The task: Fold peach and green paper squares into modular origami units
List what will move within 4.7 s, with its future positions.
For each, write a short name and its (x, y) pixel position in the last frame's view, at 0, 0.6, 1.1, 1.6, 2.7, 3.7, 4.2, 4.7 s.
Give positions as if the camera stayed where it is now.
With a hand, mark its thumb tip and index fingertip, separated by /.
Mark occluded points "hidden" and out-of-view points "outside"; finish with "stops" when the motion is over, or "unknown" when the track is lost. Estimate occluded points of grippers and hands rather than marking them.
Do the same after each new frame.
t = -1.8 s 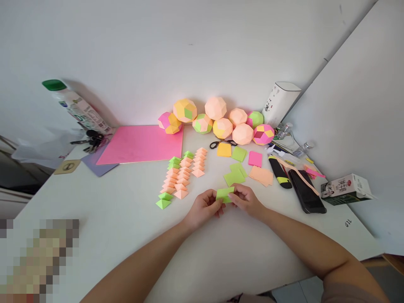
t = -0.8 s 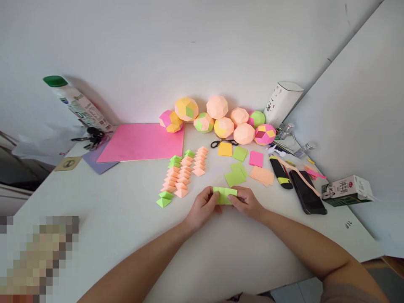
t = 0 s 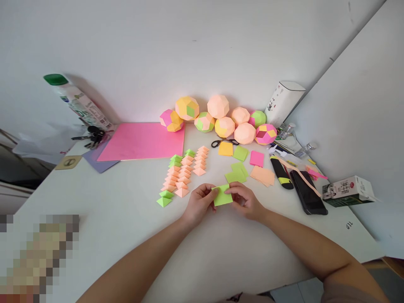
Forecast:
left hand: (219, 188)/(216, 191) (220, 188)/(221, 192) (226, 196)/(225, 196) (226, 195)/(224, 200) (223, 192)/(222, 196) (227, 201)/(225, 204) (224, 208)/(226, 208) (224, 204)/(223, 203)
right hand: (230, 203)/(226, 194) (228, 201)/(228, 202) (230, 197)/(230, 197) (229, 197)/(231, 199) (229, 194)/(228, 194) (228, 198)/(229, 202) (231, 205)/(232, 205) (230, 199)/(230, 200)

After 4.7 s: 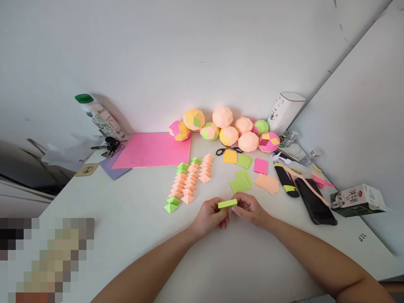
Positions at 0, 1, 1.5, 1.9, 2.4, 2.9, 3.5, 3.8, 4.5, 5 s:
left hand: (229, 211)/(228, 210) (228, 200)/(216, 203) (228, 199)/(226, 198) (231, 204)/(233, 201) (233, 207)/(225, 206) (231, 208)/(233, 198) (231, 212)/(237, 199) (231, 210)/(236, 199) (230, 209)/(236, 203) (231, 210)/(237, 208)
right hand: (234, 206)/(234, 208) (235, 204)/(241, 209) (240, 205)/(236, 193) (237, 203)/(235, 202) (235, 208)/(240, 212) (234, 209)/(239, 212) (233, 209)/(236, 213) (233, 208)/(233, 212) (234, 207)/(233, 203) (234, 206)/(234, 206)

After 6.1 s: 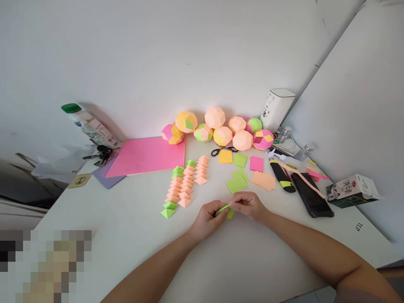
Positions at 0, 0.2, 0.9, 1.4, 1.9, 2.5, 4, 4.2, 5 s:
left hand: (228, 210)/(232, 213) (228, 207)/(229, 211) (229, 206)/(228, 205) (228, 204)/(225, 206) (227, 204)/(223, 209) stops
right hand: (232, 205)/(232, 209) (234, 199)/(234, 209) (230, 205)/(225, 203) (230, 206)/(225, 207) (230, 207)/(226, 209) (229, 208)/(225, 211) (229, 207)/(229, 212) (231, 205)/(230, 209) (231, 206)/(232, 208)

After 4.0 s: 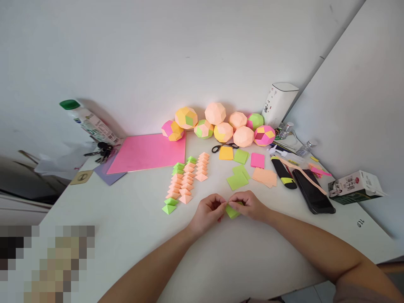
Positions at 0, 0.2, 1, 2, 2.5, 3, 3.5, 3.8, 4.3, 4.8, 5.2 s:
green paper square: (232, 210) (230, 208) (226, 207) (231, 207) (229, 203) (226, 198) stops
left hand: (226, 202)/(223, 204) (224, 201)/(222, 205) (226, 201)/(223, 206) (226, 200)/(222, 206) (221, 194)/(219, 201) (220, 195)/(217, 193) (220, 197)/(216, 190) (221, 199)/(217, 198) (224, 205)/(228, 192) stops
right hand: (230, 204)/(230, 208) (231, 201)/(231, 205) (232, 202)/(232, 204) (236, 199)/(239, 201) (233, 197)/(235, 199) (233, 197)/(229, 194) (231, 200)/(226, 195) (229, 203)/(226, 191) (229, 205)/(233, 206) stops

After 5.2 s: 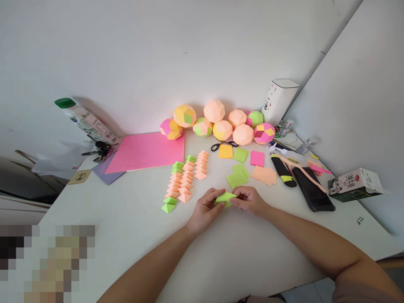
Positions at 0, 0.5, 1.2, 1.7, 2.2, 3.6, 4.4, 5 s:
green paper square: (226, 199) (225, 199) (226, 201) (226, 201) (226, 203) (226, 205) stops
left hand: (225, 203)/(227, 191) (227, 202)/(232, 197) (227, 203)/(232, 203) (226, 203)/(230, 207) (226, 204)/(229, 208) (227, 201)/(229, 202) (223, 198)/(227, 206) (224, 202)/(221, 206)

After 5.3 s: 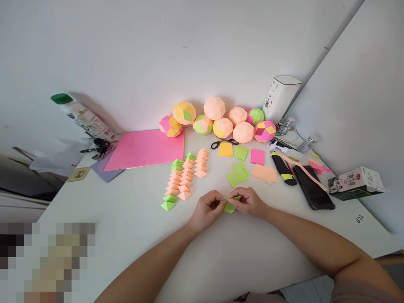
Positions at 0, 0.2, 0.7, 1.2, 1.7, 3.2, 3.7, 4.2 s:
green paper square: (230, 205) (230, 206) (227, 203) (226, 201) (226, 198) (227, 201) (224, 196) (227, 202)
left hand: (226, 202)/(224, 206) (227, 204)/(224, 208) (222, 198)/(218, 203) (217, 196)/(215, 201) (219, 191)/(218, 196) (226, 201)/(228, 191) (226, 200)/(223, 190) (223, 195)/(220, 198)
right hand: (231, 202)/(231, 203) (232, 203)/(232, 205) (233, 194)/(234, 197) (234, 192)/(236, 196) (238, 184)/(238, 191) (231, 198)/(235, 201) stops

